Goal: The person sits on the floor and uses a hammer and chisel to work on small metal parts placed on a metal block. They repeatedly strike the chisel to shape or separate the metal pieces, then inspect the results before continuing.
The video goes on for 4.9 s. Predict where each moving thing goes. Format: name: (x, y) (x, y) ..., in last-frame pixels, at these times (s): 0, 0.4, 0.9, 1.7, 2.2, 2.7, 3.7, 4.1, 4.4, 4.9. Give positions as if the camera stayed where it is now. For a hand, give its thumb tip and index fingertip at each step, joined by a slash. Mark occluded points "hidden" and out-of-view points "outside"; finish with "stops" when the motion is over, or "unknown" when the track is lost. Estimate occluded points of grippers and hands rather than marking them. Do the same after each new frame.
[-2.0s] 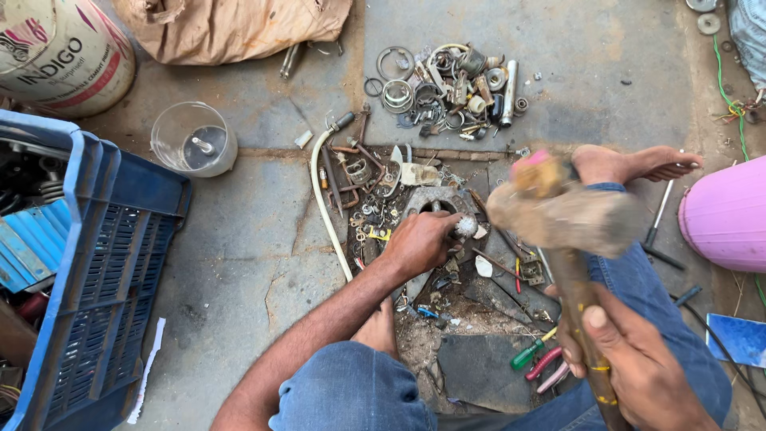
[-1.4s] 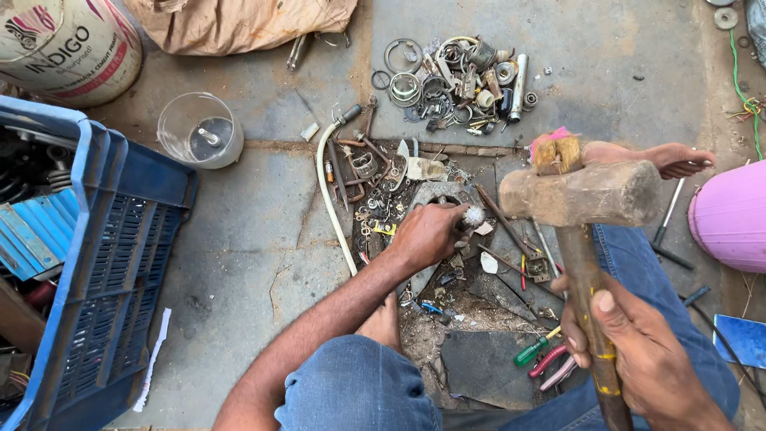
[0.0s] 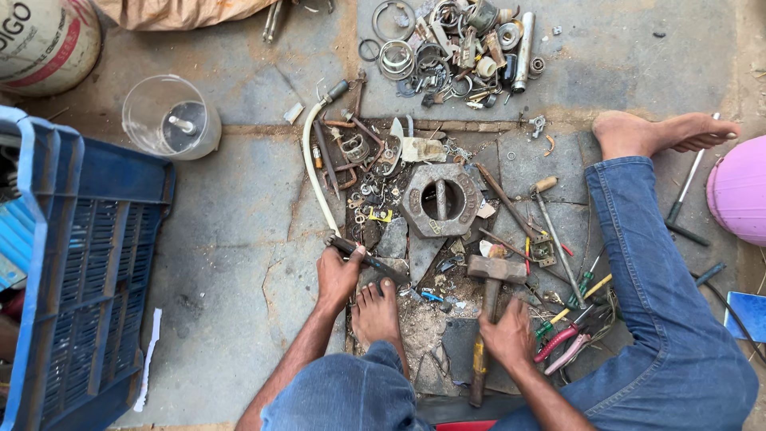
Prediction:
wooden-handled hammer: (490, 305) (507, 315) stops
small metal piece: hidden (438, 246) (425, 263) (577, 255) outside outside hidden hidden hidden hidden
left hand: (361, 251)/(355, 256) (366, 244)/(348, 258) (426, 258)/(428, 253) (417, 207)/(412, 169) (579, 357)/(620, 307) (484, 320)/(489, 279) (547, 341)/(563, 300) (558, 355)/(564, 312) (604, 369)/(617, 320) (606, 332)/(606, 278)
right hand: (483, 314)/(508, 309) (438, 243)/(434, 249) (429, 269)/(427, 269) (580, 259)/(580, 249) outside outside outside outside outside (563, 299)/(561, 295)

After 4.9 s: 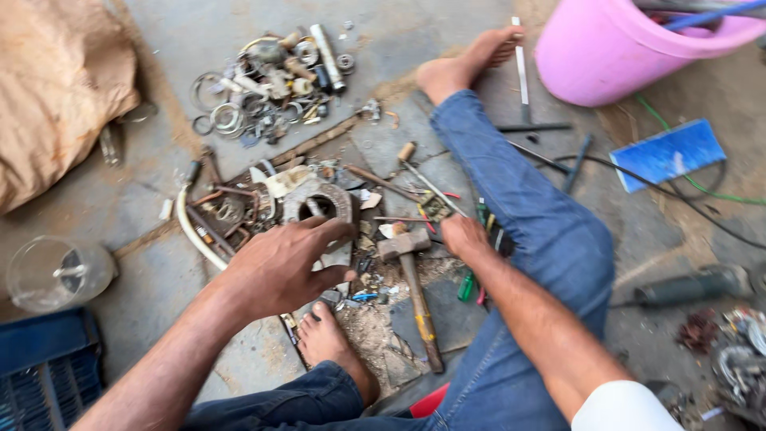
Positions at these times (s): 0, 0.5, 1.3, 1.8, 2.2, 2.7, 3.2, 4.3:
steel chisel: (303, 289) (303, 289) (303, 289) (303, 289) (303, 289) (303, 289) (314, 293) (284, 246)
left hand: (357, 274)/(354, 226) (305, 264)/(294, 244) (303, 268)/(296, 258) (307, 260)/(297, 242) (309, 260)/(302, 249) (273, 278)/(268, 274) (289, 283)/(284, 304) (271, 251)/(254, 242)
right hand: (456, 235)/(456, 232) (457, 240)/(454, 231) (320, 251)/(322, 247) (321, 259)/(319, 238) (316, 261)/(315, 249) (325, 255)/(326, 243) (333, 314)/(328, 305) (330, 247)/(310, 238)

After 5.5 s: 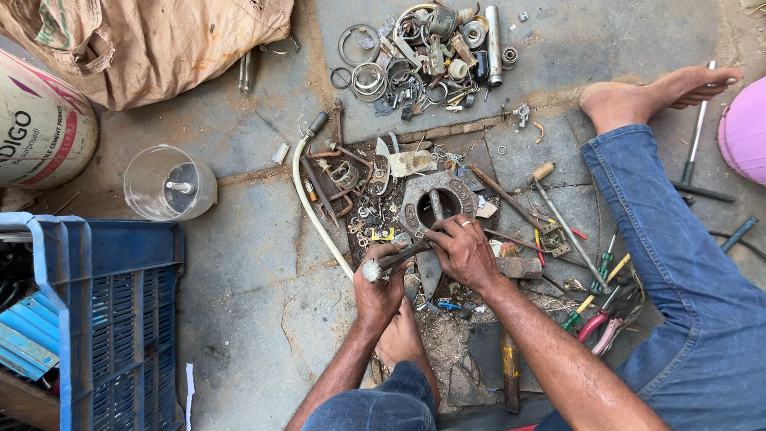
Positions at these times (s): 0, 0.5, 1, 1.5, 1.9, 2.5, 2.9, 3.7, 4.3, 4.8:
wooden-handled hammer: (510, 329) (510, 329) (510, 329) (508, 318) (519, 307) (492, 330) (504, 333) (455, 286) (538, 336) (514, 350)
steel chisel: (395, 259) (399, 259) (408, 252) (421, 247) (424, 237) (427, 239) (427, 232) (426, 240) (393, 233) (359, 237)
left hand: (412, 262)/(399, 250) (414, 263)/(402, 251) (426, 254)/(416, 244) (428, 253)/(430, 225) (429, 255)/(429, 237) (432, 254)/(431, 234) (428, 254)/(429, 230) (430, 252)/(427, 235) (407, 245)/(404, 233) (377, 237)/(359, 230)
right hand: (433, 245)/(429, 233) (452, 238)/(411, 232) (440, 231)/(415, 221) (498, 308)/(527, 304) (505, 301)/(509, 302) (505, 305)/(514, 270) (517, 329)/(541, 281) (497, 297)/(500, 253) (525, 345)/(530, 324) (500, 341)/(505, 348)

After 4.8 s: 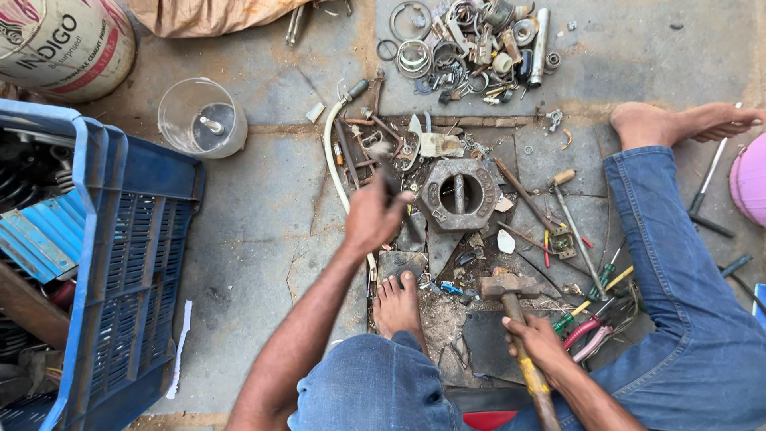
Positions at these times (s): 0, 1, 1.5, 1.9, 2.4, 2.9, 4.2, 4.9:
wooden-handled hammer: (518, 327) (511, 329) (511, 329) (511, 329) (511, 329) (509, 330) (503, 223) (521, 327)
steel chisel: (395, 192) (431, 156) (446, 147) (446, 156) (435, 163) (429, 167) (422, 195) (348, 179)
left hand: (410, 195)/(393, 188) (441, 201)/(428, 187) (450, 202)/(444, 170) (448, 205)/(450, 172) (451, 206)/(453, 174) (456, 207)/(453, 182) (449, 211)/(448, 188) (353, 203)/(340, 192)
right hand: (503, 319)/(506, 327) (471, 223)/(469, 208) (458, 219)/(450, 212) (457, 222)/(449, 214) (454, 222)/(450, 216) (495, 319)/(510, 320) (507, 259)/(515, 194) (511, 319)/(518, 307)

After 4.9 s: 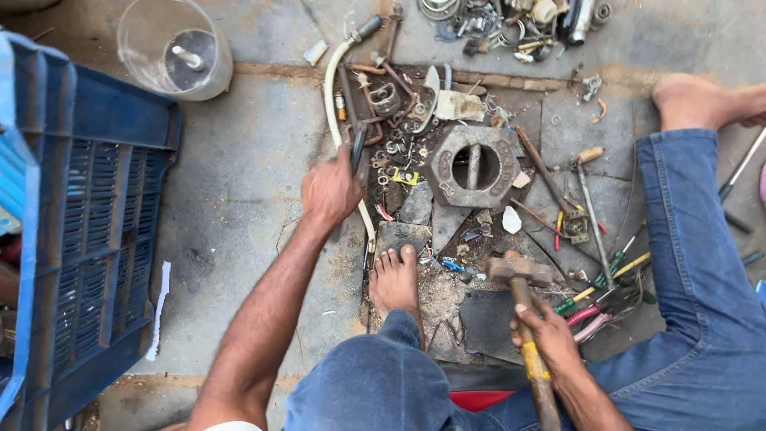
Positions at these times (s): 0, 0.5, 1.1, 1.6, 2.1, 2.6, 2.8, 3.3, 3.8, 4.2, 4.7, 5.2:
steel chisel: (358, 153) (352, 188) stops
small metal piece: (452, 192) (452, 192) (452, 188) (447, 178) (574, 210) outside outside outside hidden hidden hidden hidden
left hand: (357, 173)/(343, 159) (411, 180)/(421, 164) (440, 181)/(443, 182) (436, 178)/(437, 173) (566, 208)/(576, 188) outside outside outside outside outside outside/(723, 220) (684, 89)/(669, 66)
right hand: (518, 308)/(524, 293) (500, 284)/(510, 266) (460, 207)/(460, 196) (454, 193)/(462, 188) (584, 233)/(589, 218) outside outside outside outside outside outside outside

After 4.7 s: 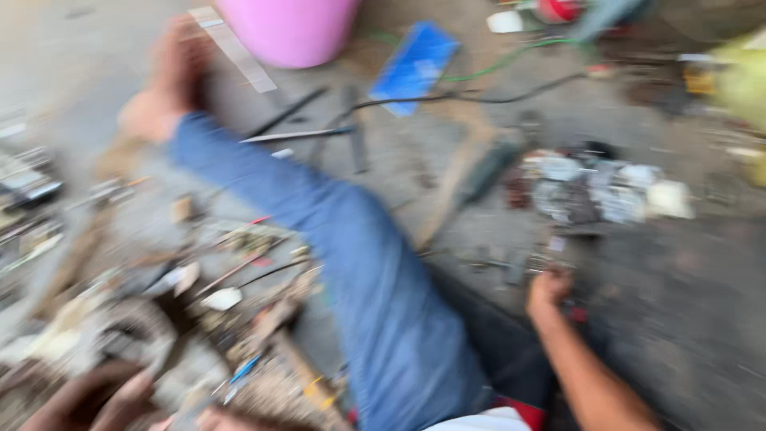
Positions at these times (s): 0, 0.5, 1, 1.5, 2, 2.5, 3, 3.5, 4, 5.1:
square brass-coloured metal bracket: (253, 256) (253, 256) (253, 256) (259, 262) (262, 265) (199, 423) outside outside outside outside
left hand: (141, 297)/(152, 285) outside outside outside outside outside/(196, 407) outside/(195, 414) outside outside outside
right hand: (560, 250)/(559, 255) (240, 252)/(237, 238) (274, 264)/(265, 263) (255, 275)/(253, 257) (255, 285)/(261, 265) outside outside outside/(141, 426) (201, 414)/(195, 406) outside/(167, 427)

